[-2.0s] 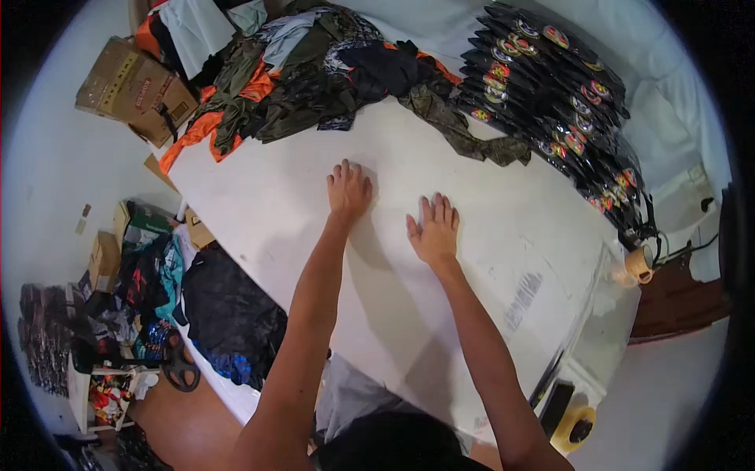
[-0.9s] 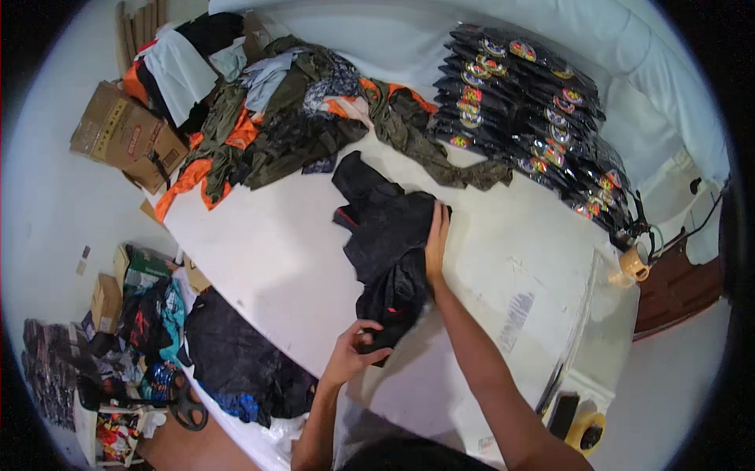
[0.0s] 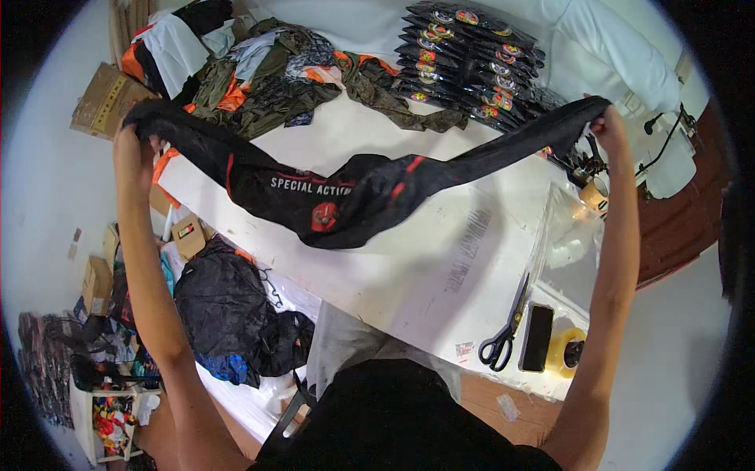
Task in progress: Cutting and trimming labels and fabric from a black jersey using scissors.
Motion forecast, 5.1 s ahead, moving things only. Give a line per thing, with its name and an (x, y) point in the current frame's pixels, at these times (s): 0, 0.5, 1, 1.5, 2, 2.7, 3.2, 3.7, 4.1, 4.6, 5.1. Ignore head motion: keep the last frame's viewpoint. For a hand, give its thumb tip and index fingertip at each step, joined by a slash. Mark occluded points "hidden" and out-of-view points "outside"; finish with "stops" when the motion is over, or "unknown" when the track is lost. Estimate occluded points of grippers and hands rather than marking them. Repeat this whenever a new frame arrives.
black jersey with red stripes: (336, 200) (350, 158) (340, 176) (338, 181) (364, 190) (373, 196) (360, 218) (382, 201) (402, 166) (386, 172) (385, 175)
left hand: (136, 117)/(148, 103) (118, 132)/(127, 121) (196, 28)/(197, 28) (298, 213)/(273, 195) (359, 240)/(361, 236) (343, 238)/(350, 218) (273, 200)/(249, 190) (290, 95)/(243, 70) (364, 194)/(350, 170) (317, 190)/(295, 174) (295, 180)/(275, 171)
right hand: (596, 101)/(586, 94) (628, 104)/(625, 98) outside (354, 254)/(353, 233) (407, 257)/(407, 238) (442, 280)/(444, 272) (589, 300)/(596, 280) (584, 189)/(590, 181) (413, 233)/(435, 211) (420, 248)/(441, 233) (451, 278)/(478, 265)

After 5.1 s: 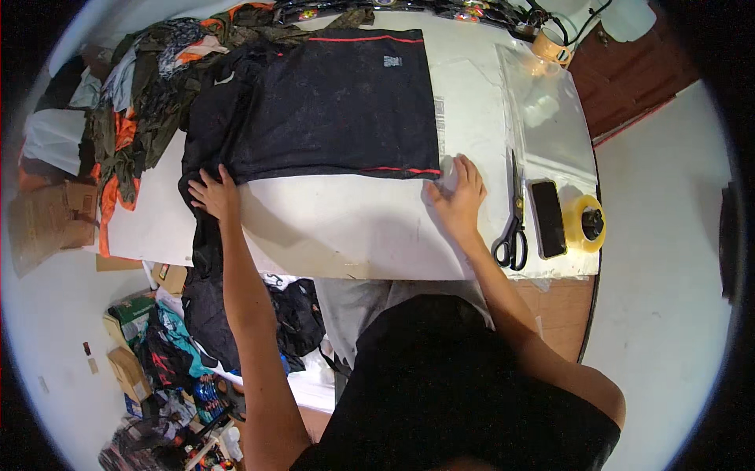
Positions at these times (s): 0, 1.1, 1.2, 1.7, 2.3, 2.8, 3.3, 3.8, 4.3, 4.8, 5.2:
black jersey with red stripes: (313, 108) (319, 119) (319, 120) (323, 119) (329, 119) (331, 121) (330, 123) (329, 124) (327, 123) (330, 123) (333, 119)
left hand: (222, 166)/(199, 170) (406, 181)/(402, 169) (410, 183)/(408, 168) (396, 162)/(397, 162) (405, 172)/(409, 175) (403, 173)/(408, 176) (402, 176)/(409, 177) (400, 174)/(404, 173) (402, 175)/(405, 171) (407, 175)/(409, 171) (405, 174)/(404, 167)
right hand: (429, 187)/(452, 161) (424, 175)/(420, 152) (426, 176)/(424, 149) (417, 176)/(420, 161) (413, 178)/(415, 169) (419, 170)/(420, 165) (415, 173)/(414, 168) (420, 171)/(422, 165) (411, 175)/(413, 169) stops

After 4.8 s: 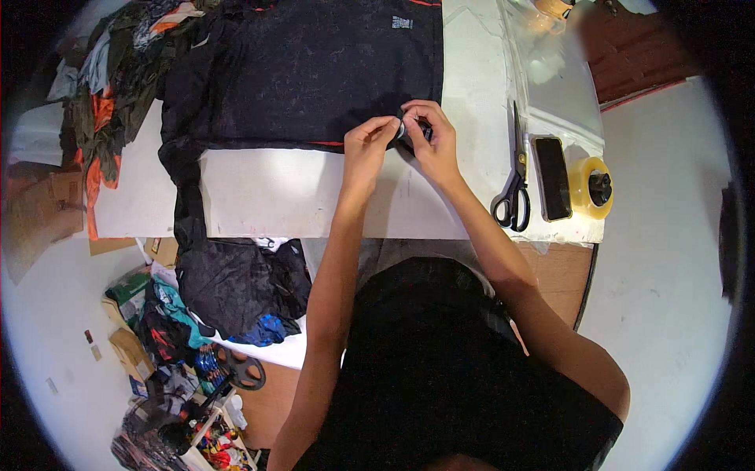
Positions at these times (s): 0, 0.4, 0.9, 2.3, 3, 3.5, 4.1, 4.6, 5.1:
black jersey with red stripes: (307, 71) (310, 67) (302, 71) (282, 94) (285, 94) (280, 86) (282, 70) (286, 70) (291, 68)
large black tailor's scissors: (519, 171) (519, 171) (518, 168) (458, 180) (464, 182) (470, 154) (439, 120) (429, 63) (425, 53)
left hand: (396, 124)/(398, 119) (393, 123)/(392, 115) (392, 126)/(387, 121) (377, 116)/(366, 111) (380, 119)/(367, 115) (372, 122)/(361, 122) (354, 118)/(348, 121) (361, 123)/(350, 126) (369, 124)/(356, 126)
right hand: (407, 120)/(409, 116) (405, 125)/(406, 119) (509, 205)/(521, 201) (455, 239)/(483, 229) (457, 233)/(489, 231) (450, 214)/(474, 215) (430, 182)/(450, 191) (399, 141)/(420, 133) (391, 119)/(414, 120)

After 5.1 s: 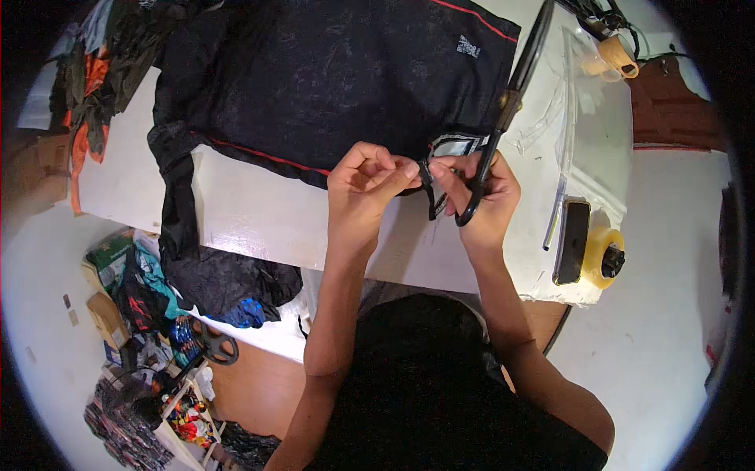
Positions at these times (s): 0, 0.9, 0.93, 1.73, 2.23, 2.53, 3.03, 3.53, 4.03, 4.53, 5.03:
black jersey with red stripes: (324, 68) (319, 76) (319, 75) (311, 70) (313, 63) (317, 75) (325, 90) (342, 94) (347, 105) stops
large black tailor's scissors: (508, 106) (515, 131) (510, 140) (484, 182) (475, 188) (486, 183) (506, 181) stops
left hand: (411, 166)/(394, 165) (405, 177)/(382, 166) (402, 177)/(379, 167) (353, 149)/(344, 127) (378, 109)/(370, 97) (408, 194)/(418, 190) (410, 228)/(420, 213) (426, 217)/(430, 201) (417, 221)/(440, 204) (448, 210)/(456, 199) (449, 201)/(450, 197)
right hand: (439, 167)/(463, 175) (465, 203)/(493, 214) (467, 213)/(494, 224) (464, 244)/(482, 255) (458, 245)/(477, 259) (466, 240)/(485, 255) (483, 232)/(496, 247) (482, 223)/(490, 240) unknown

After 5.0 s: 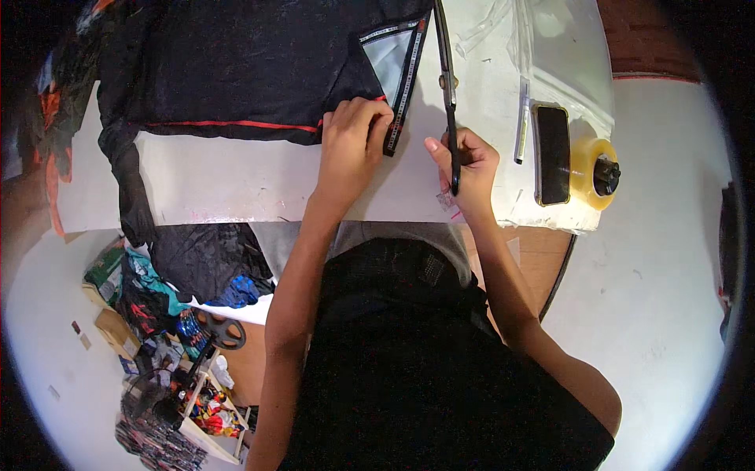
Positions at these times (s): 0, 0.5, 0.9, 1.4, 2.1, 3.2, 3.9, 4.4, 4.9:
black jersey with red stripes: (254, 49) (246, 55) (245, 62) (243, 65) (212, 86) (210, 104) (219, 100) (224, 105) (226, 101)
large black tailor's scissors: (448, 82) (452, 135) (481, 169) (488, 162) (486, 152) (521, 133) (532, 131) (537, 130) (527, 90)
left hand: (387, 120)/(386, 116) (376, 113)/(376, 107) (385, 124)/(383, 110) (359, 128)/(366, 113) (320, 98)/(324, 78) (325, 106)/(331, 79) (342, 111)/(348, 87) (340, 107)/(349, 89) (330, 109)/(337, 87)
right hand: (426, 143)/(445, 159) (457, 195)/(467, 204) (486, 229)/(510, 230) (489, 220)/(520, 224) (480, 212)/(514, 204) (539, 179)/(552, 171) (561, 180)/(563, 162) (568, 181)/(569, 156) (524, 153)/(541, 162)

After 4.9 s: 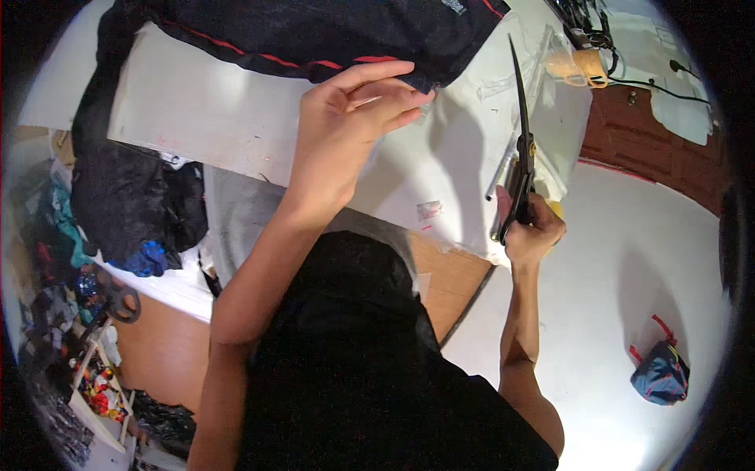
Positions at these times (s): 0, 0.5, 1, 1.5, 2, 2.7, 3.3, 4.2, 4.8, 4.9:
black jersey with red stripes: (301, 21) outside outside outside outside outside outside outside outside outside
large black tailor's scissors: (526, 146) (434, 139) (425, 139) (419, 141) (516, 73) (464, 60) (485, 78) (480, 77) (444, 185) (437, 193)
left hand: (401, 87)/(409, 72) (338, 81)/(348, 54) (334, 73)/(350, 45) (362, 54)/(360, 61) (394, 112)/(392, 90) (389, 142)/(396, 114) (392, 140)/(396, 115) (395, 140)/(395, 130) (393, 108)/(395, 98) (396, 107)/(398, 96)
right hand: (504, 193)/(517, 203) (416, 186)/(429, 200) (409, 186)/(428, 202) (399, 192)/(415, 204) (434, 134)/(458, 132) (408, 121)/(429, 119) (428, 129)/(447, 133) (423, 133)/(440, 137) (416, 251)/(446, 247) (413, 258)/(445, 253)

